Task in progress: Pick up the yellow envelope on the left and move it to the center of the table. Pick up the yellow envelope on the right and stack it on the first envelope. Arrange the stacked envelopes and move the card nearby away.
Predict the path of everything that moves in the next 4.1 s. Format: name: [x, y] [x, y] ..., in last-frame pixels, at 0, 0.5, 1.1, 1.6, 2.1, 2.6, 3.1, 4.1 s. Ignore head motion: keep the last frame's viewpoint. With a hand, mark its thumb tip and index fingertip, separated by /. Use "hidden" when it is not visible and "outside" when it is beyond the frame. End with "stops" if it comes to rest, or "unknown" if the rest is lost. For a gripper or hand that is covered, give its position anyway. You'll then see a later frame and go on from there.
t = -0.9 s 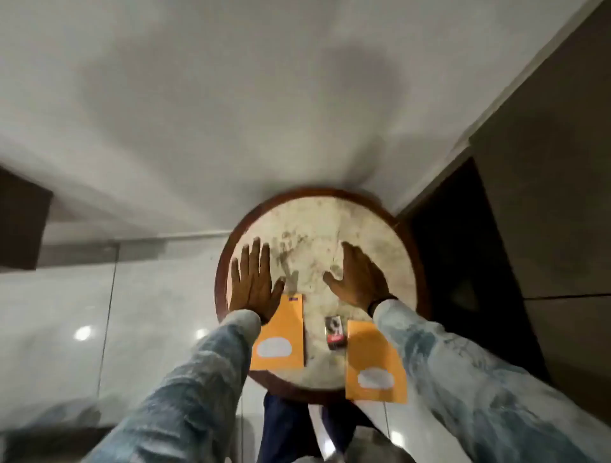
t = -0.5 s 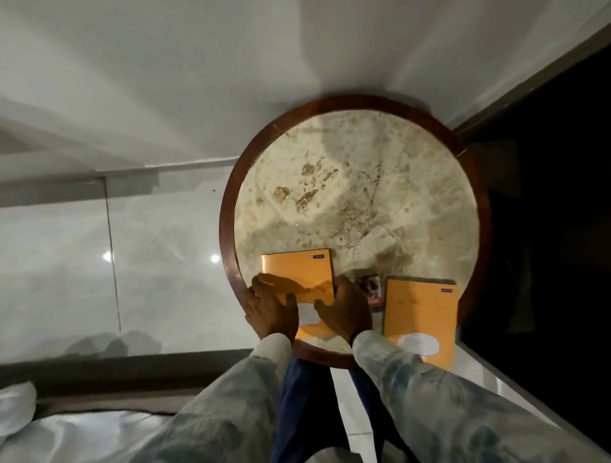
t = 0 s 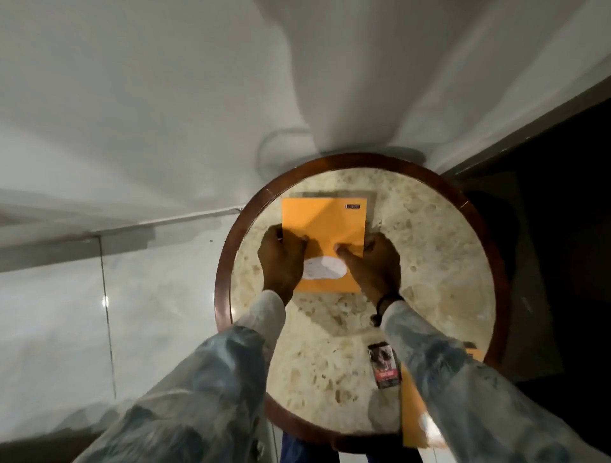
yellow-orange notebook with white label: [323, 245] [335, 234] [335, 234] [335, 234] [342, 228] [350, 222] hidden hidden
yellow-orange notebook with white label: [428, 401] [428, 401] [453, 403] [368, 261] [335, 234] [347, 232] [335, 229] [339, 226]
small black and red box: [384, 365] [384, 365] [384, 365] [384, 365] [384, 365] [384, 365] [384, 365] [413, 220]
left hand: [301, 234]/[296, 230] [365, 315]/[355, 306] [434, 413]/[419, 406] [344, 271]/[326, 268] [314, 246]/[301, 228] [320, 245]/[308, 234] [312, 243]/[299, 231] [355, 247]/[331, 207]
right hand: [334, 248]/[354, 249] [409, 321]/[427, 309] [470, 421]/[491, 402] [396, 282]/[403, 270] [361, 242]/[376, 258] [375, 242]/[388, 231] [363, 231]/[367, 227] [400, 226]/[427, 206]

